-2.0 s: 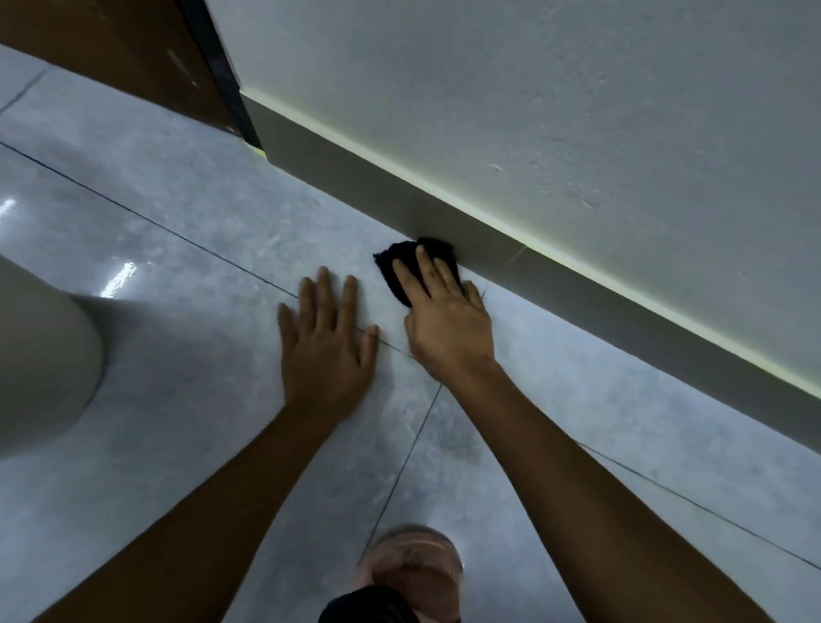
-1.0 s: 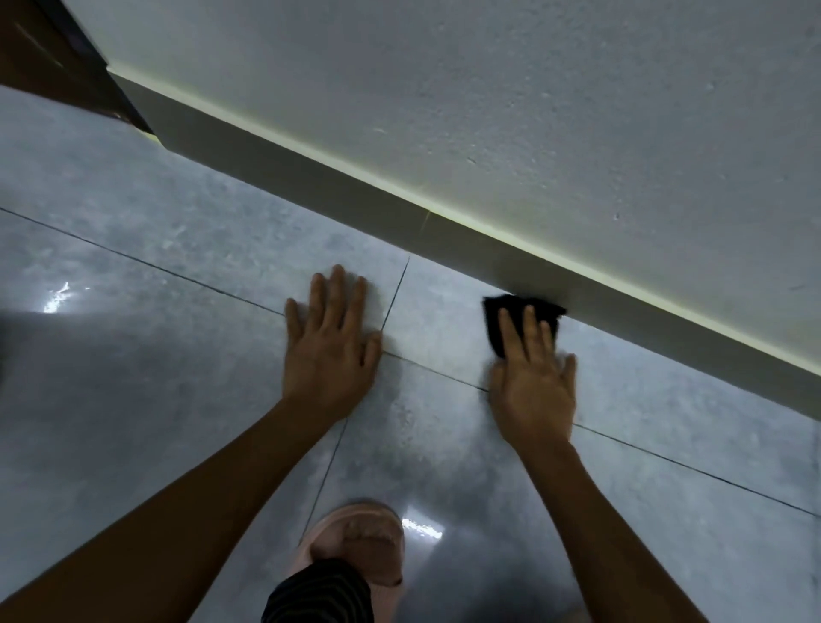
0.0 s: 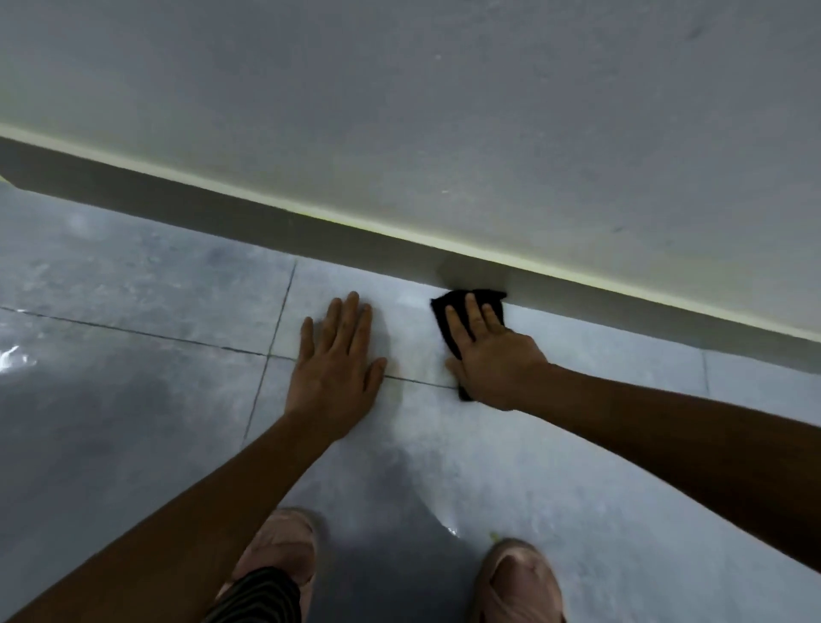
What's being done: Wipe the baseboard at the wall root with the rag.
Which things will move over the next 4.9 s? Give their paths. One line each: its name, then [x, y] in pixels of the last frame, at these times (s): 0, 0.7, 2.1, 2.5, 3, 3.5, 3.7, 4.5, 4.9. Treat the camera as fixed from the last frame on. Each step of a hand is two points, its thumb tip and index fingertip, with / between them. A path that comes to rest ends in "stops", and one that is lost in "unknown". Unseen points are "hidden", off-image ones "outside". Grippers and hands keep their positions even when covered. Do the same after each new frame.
black rag: [468, 324] [554, 335] [670, 348] [706, 340] [693, 344] [693, 345] [739, 350] [617, 327] [630, 327]
left hand: [382, 356]/[360, 302] [405, 365]/[385, 309] [498, 383]/[487, 329] [497, 383]/[484, 332] [499, 384]/[485, 331] [505, 385]/[491, 330] [504, 386]/[493, 328] [449, 374]/[438, 318] [429, 380]/[424, 327]
right hand: [447, 350]/[454, 300] [522, 352]/[542, 315] [694, 350]/[699, 334] [714, 346]/[744, 345] [704, 350]/[725, 339] [697, 352]/[704, 335] [744, 356]/[782, 349] [610, 330]/[619, 329] [619, 326]/[660, 326]

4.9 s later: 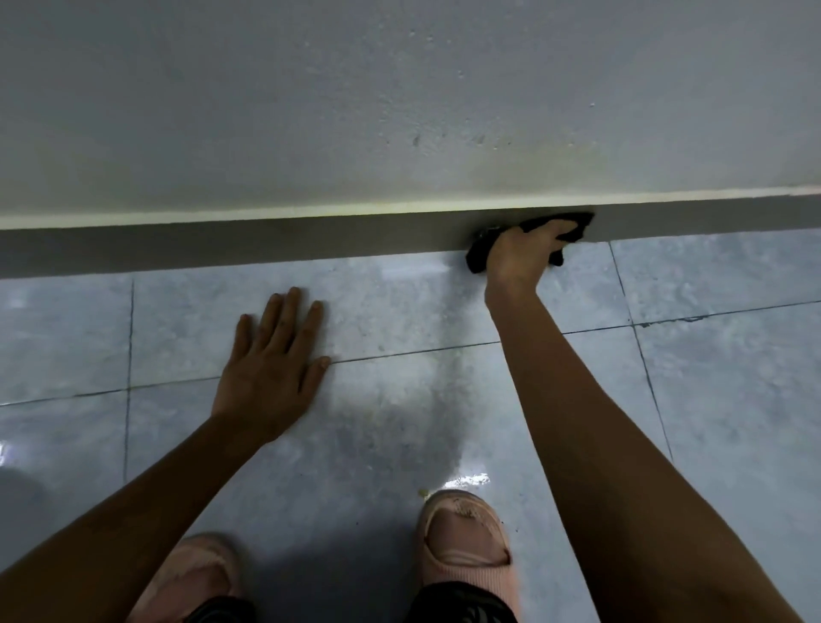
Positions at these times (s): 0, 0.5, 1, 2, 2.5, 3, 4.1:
black rag: [529, 236] [487, 235] [441, 233] [307, 241] [207, 240] [118, 233] outside
left hand: [326, 355]/[312, 302] [321, 357]/[310, 307] [294, 357]/[278, 305] [180, 354]/[135, 310] [121, 363]/[71, 323] [69, 375]/[19, 344] outside

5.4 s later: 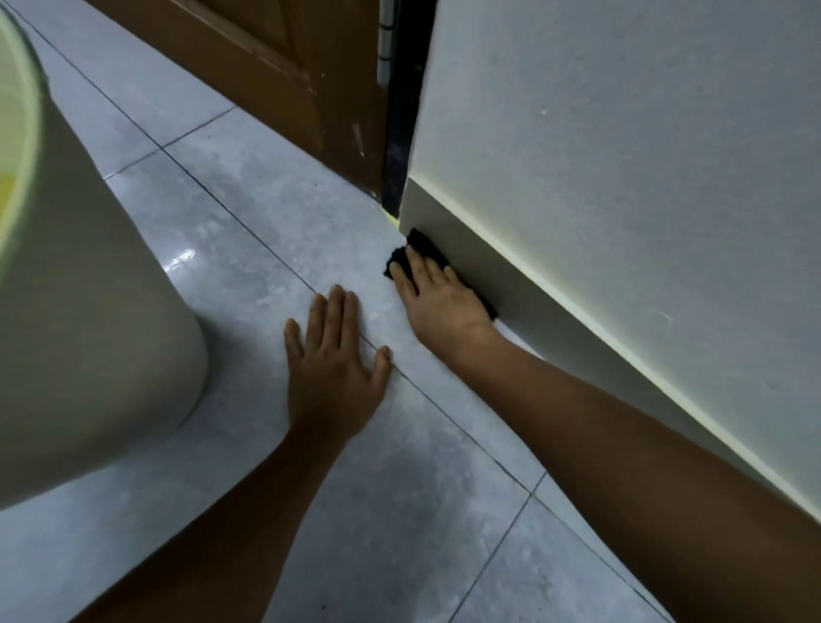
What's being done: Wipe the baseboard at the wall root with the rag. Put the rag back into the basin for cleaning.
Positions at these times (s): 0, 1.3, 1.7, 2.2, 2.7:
black rag: [434, 271] hidden hidden hidden [131, 271]

